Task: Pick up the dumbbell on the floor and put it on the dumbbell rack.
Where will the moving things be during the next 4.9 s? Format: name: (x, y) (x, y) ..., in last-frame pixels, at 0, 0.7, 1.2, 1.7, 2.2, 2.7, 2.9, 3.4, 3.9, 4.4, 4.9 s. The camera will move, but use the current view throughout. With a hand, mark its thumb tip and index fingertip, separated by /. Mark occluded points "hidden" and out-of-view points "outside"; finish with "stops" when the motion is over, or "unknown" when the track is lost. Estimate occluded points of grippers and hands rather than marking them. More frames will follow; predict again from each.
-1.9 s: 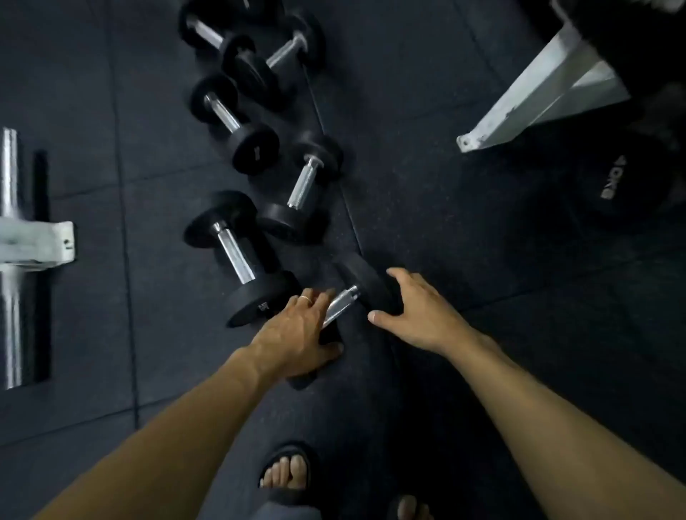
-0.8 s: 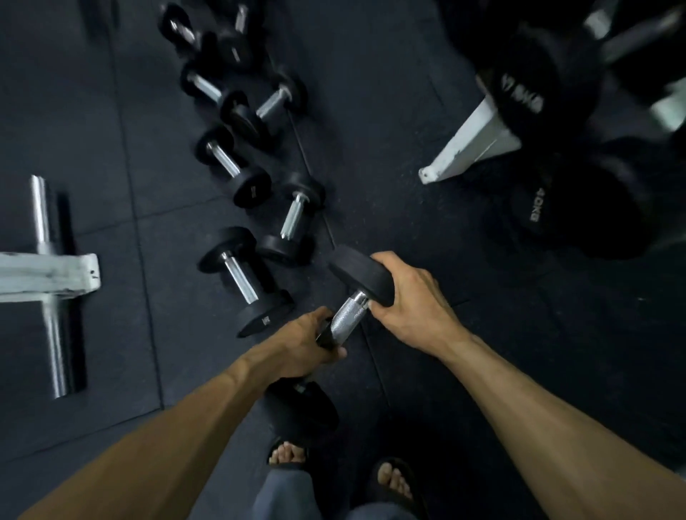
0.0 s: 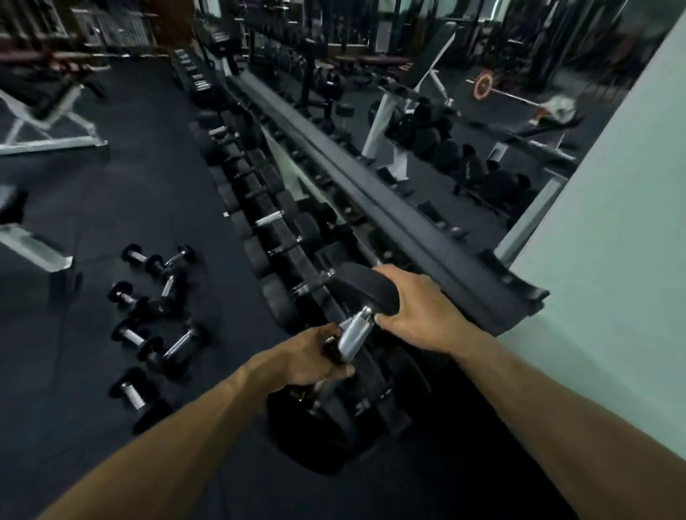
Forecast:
black dumbbell with chrome handle: (345, 348) (481, 285) stops
black dumbbell with chrome handle: (125, 508) (125, 508) (125, 508) (125, 508) (125, 508) (125, 508) (125, 508) (125, 508) (125, 511) (101, 504) outside
left hand: (354, 370)/(348, 349) (495, 292)/(484, 281) (493, 288)/(485, 282) (458, 248)/(446, 239) (214, 347)/(196, 326) (67, 464)/(62, 458) (70, 474)/(63, 479) (115, 514)/(103, 517) (137, 515)/(127, 499) (113, 508)/(104, 490) (7, 393)/(0, 363)
right hand: (373, 318)/(367, 272) (520, 256)/(514, 234) (511, 251)/(507, 234) (471, 215)/(476, 187) (251, 271)/(251, 235) (122, 398)/(126, 367) (106, 421)/(107, 398) (104, 492)/(95, 469) (110, 490)/(99, 480) (91, 476)/(80, 464) outside

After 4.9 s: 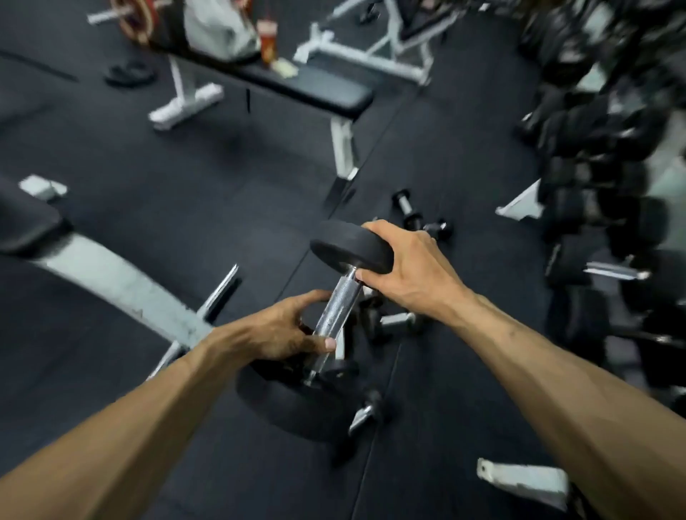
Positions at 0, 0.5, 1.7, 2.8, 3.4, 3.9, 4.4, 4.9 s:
black dumbbell with chrome handle: (331, 322) hidden outside outside stops

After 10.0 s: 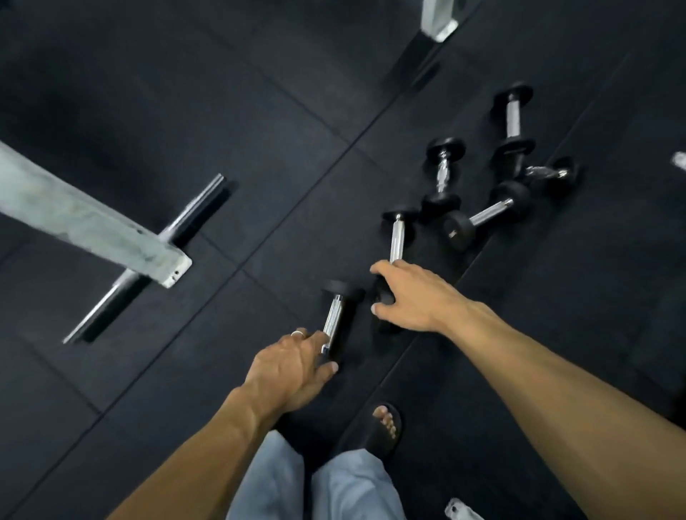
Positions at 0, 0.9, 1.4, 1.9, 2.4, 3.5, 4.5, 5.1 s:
black dumbbell with chrome handle: (332, 322) (332, 321) (345, 302) outside hidden hidden hidden hidden
left hand: (337, 358)/(327, 337) (333, 347)/(331, 317) (336, 332)/(344, 295) (592, 292)/outside unknown
right hand: (372, 305)/(372, 264) (344, 300)/(340, 281) (371, 277)/(369, 251) unknown

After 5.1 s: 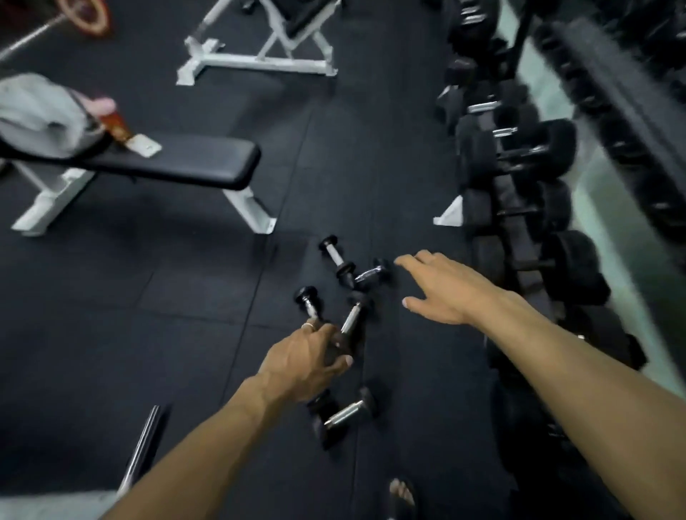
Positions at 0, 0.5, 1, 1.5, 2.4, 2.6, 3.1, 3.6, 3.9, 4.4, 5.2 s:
small black dumbbell with chrome handle: (303, 372) (303, 372) (303, 372) (304, 373) (297, 257) (320, 203) (557, 164) outside outside outside outside
left hand: (352, 355)/(339, 334) (311, 369)/(300, 363) (311, 383)/(299, 374) (314, 390)/(305, 375) (294, 290)/(297, 258) (312, 246)/(319, 208) (522, 211)/(548, 173) outside outside outside (571, 261)/(557, 241)
right hand: (402, 296)/(395, 257) (327, 340)/(319, 320) (305, 362)/(294, 343) (300, 356)/(297, 352) (313, 229)/(309, 226) (342, 176)/(338, 168) (609, 135)/(593, 124) outside outside outside (627, 210)/(625, 183)

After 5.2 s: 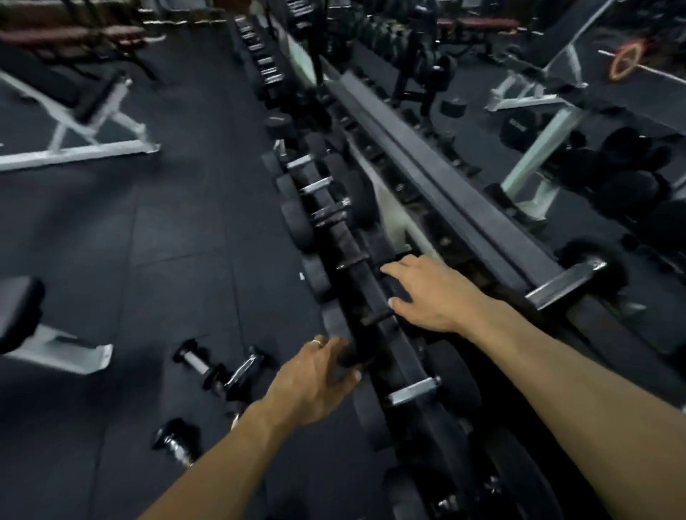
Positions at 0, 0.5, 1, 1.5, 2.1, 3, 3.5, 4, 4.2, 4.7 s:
black dumbbell with chrome handle: outside outside outside outside outside (147, 239) (358, 205) (484, 199) (485, 202) (482, 204)
left hand: (361, 370)/(349, 340) outside outside outside outside (166, 290)/(134, 282) (350, 243)/(335, 233) (476, 226)/(459, 212) (476, 229)/(465, 221) (480, 219)/(466, 215)
right hand: (387, 298)/(382, 263) outside/(237, 476) outside outside/(265, 517) (242, 507)/(227, 475) (155, 188)/(110, 118) (376, 174)/(367, 132) (513, 179)/(502, 151) (507, 177)/(497, 160) (511, 187)/(502, 164)

